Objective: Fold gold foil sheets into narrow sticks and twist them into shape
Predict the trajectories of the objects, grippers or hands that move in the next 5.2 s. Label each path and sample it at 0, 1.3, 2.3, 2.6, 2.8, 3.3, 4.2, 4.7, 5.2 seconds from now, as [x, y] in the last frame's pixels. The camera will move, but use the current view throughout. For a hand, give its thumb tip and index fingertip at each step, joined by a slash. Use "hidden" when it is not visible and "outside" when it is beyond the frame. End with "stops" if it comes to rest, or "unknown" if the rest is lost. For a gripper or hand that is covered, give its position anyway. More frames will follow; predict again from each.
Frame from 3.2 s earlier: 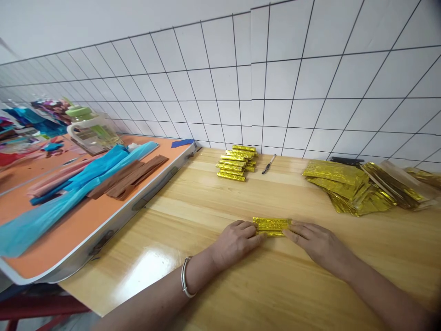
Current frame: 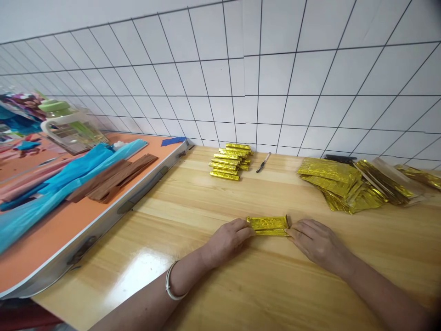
left hand: [246, 237]/[257, 235] [247, 239]/[252, 239] [249, 232]/[252, 232] [248, 226]/[248, 229] [250, 226]/[249, 229] [249, 230]/[250, 231] [249, 221]/[246, 220] [249, 225]/[248, 225] [241, 231]/[249, 233]
right hand: [296, 237]/[288, 234] [296, 238]/[285, 235] [291, 232]/[284, 231] [289, 227]/[284, 227] [290, 227]/[284, 229] [291, 228]/[286, 229] [286, 217]/[286, 219] [287, 220]/[287, 221] [290, 223]/[285, 219]

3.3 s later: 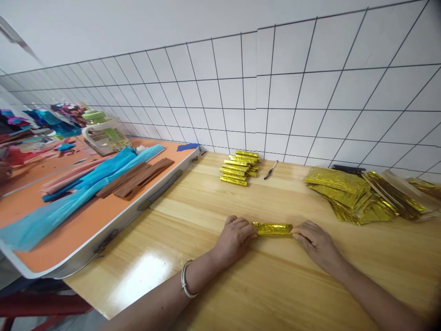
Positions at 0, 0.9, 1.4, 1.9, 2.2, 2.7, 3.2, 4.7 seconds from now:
left hand: [255, 234]/[256, 236] [255, 225]/[253, 225] [255, 230]/[254, 230] [249, 234]/[256, 236] [248, 233]/[255, 233] [250, 228]/[250, 227] [249, 229]/[256, 230] [254, 226]/[250, 227]
right hand: [296, 234]/[291, 235] [292, 225]/[292, 226] [293, 227]/[293, 229] [296, 229]/[291, 225] [300, 230]/[294, 226] [299, 229]/[298, 224] [296, 230]/[295, 222] [302, 229]/[296, 226]

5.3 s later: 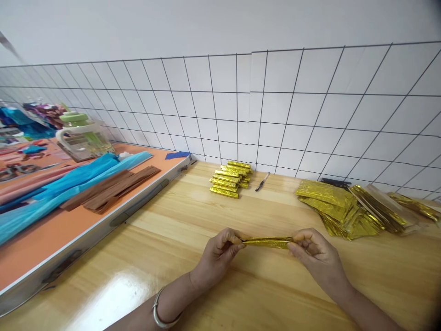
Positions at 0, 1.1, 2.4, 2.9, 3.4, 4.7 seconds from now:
folded gold foil strip: [267, 242] [262, 243] [261, 251] [260, 250] [260, 250] [265, 247]
left hand: [242, 245]/[241, 248] [241, 238]/[236, 241] [245, 263]/[254, 252] [258, 281]/[261, 258] [265, 293]/[264, 255] [273, 291]/[270, 254]
right hand: [291, 246]/[294, 244] [288, 250]/[284, 245] [287, 261]/[282, 268] [290, 266]/[282, 268] [283, 266]/[277, 264] [287, 299]/[278, 264]

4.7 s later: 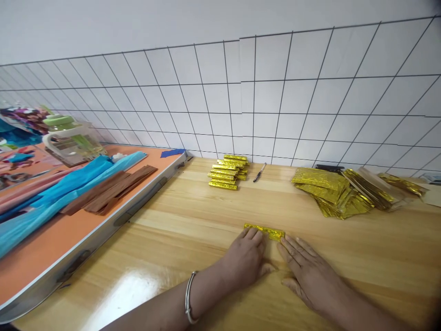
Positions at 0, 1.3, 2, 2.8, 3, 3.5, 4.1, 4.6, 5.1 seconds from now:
folded gold foil strip: [266, 232] [263, 221] [264, 221] [264, 222] [264, 222] [267, 226] [272, 224] [274, 231] [281, 232]
left hand: [275, 268]/[271, 238] [259, 229]/[261, 228] [258, 230]/[263, 217] [251, 217]/[250, 218] [253, 219]/[250, 214] [252, 221]/[251, 221] [258, 224]/[257, 226] [266, 238]/[264, 240] [284, 246]/[282, 248]
right hand: [288, 274]/[279, 246] [277, 229]/[267, 217] [282, 225]/[270, 218] [285, 226]/[277, 223] [283, 228]/[278, 221] [285, 230]/[285, 230] [289, 226]/[286, 228] [286, 230]/[282, 231] [282, 234]/[283, 245]

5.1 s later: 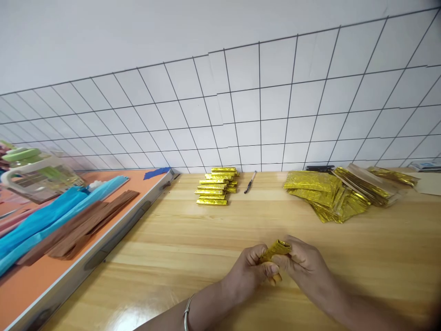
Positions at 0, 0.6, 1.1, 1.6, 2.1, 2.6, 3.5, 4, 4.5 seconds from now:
folded gold foil strip: [274, 251] [274, 257] [274, 261] [274, 260] [274, 252] [275, 253] [271, 232] stops
left hand: [280, 269]/[278, 271] [279, 270]/[277, 275] [282, 271]/[273, 276] [283, 272]/[280, 277] [281, 269]/[280, 276] [282, 270]/[280, 272] [257, 235]/[257, 231] [252, 233]/[247, 233] [249, 232]/[247, 231]
right hand: [275, 254]/[279, 268] [279, 259]/[274, 261] [280, 264]/[274, 266] [281, 258]/[275, 262] [278, 249]/[275, 247] [282, 247]/[286, 262] [291, 235]/[296, 245] [288, 240]/[299, 250] [289, 241]/[288, 237]

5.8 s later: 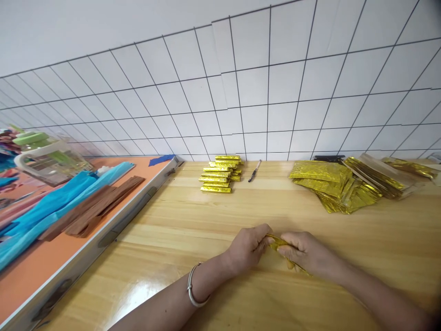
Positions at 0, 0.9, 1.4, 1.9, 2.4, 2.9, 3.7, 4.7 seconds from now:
folded gold foil strip: [279, 244] [278, 241] [277, 225] [300, 213] [286, 208] [272, 227] [267, 242] [266, 242]
left hand: [272, 238]/[269, 245] [270, 233]/[267, 242] [269, 215]/[276, 216] [292, 188]/[303, 194] [272, 183]/[277, 186] [258, 222]/[252, 218] [257, 261]/[269, 249] [250, 254]/[254, 246]
right hand: [279, 248]/[289, 258] [279, 248]/[287, 257] [280, 235]/[279, 246] [296, 222]/[294, 238] [294, 222]/[297, 234] [291, 227]/[285, 222] [291, 251]/[267, 239] [292, 253]/[281, 242]

